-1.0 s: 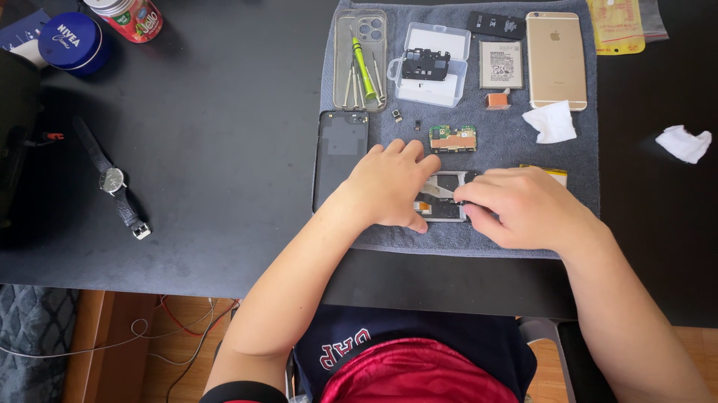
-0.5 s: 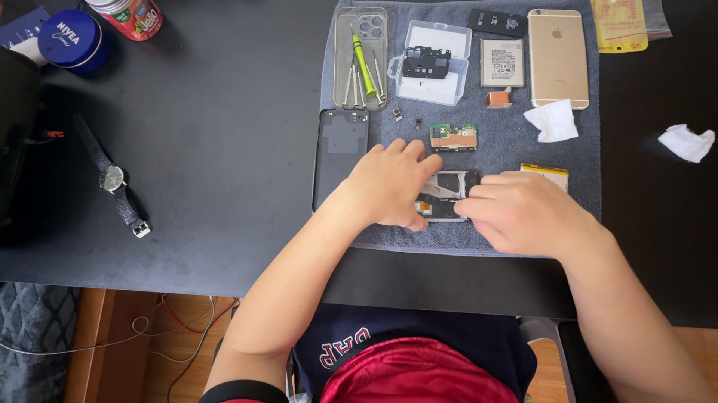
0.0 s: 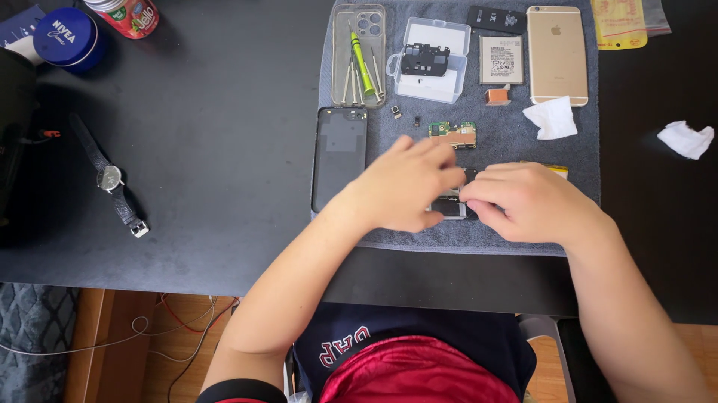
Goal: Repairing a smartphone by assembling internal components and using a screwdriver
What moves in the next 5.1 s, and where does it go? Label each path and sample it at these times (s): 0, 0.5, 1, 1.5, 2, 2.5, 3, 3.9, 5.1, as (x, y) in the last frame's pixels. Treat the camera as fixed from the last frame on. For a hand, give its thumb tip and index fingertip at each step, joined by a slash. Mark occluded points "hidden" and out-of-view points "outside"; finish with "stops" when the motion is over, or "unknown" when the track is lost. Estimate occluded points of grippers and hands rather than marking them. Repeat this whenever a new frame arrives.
left hand: (438, 218)/(450, 187) (440, 219)/(452, 215) (442, 217)/(457, 212) (440, 218)/(457, 211) (445, 215)/(451, 212) (444, 218)/(444, 214) (443, 218)/(448, 215) (443, 214)/(456, 212) (443, 215)/(455, 211)

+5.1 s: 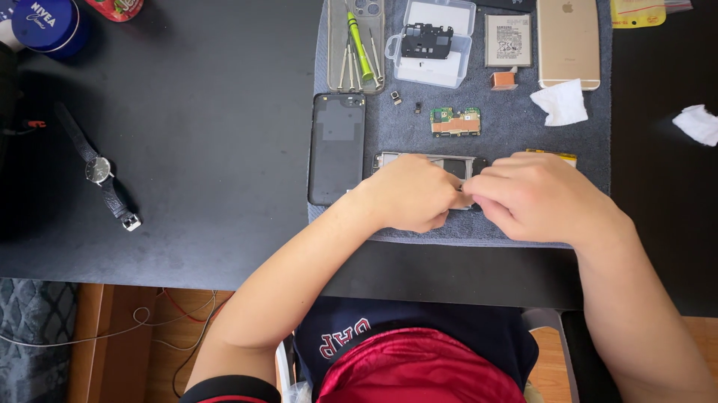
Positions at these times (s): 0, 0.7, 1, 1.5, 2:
left hand: (444, 207)/(456, 203) (441, 203)/(456, 207) (440, 205)/(455, 207) (442, 206)/(470, 202) (442, 208)/(467, 200)
right hand: (488, 189)/(490, 204) (486, 190)/(488, 205) (488, 191)/(486, 202) (486, 189)/(476, 195) (492, 183)/(485, 190)

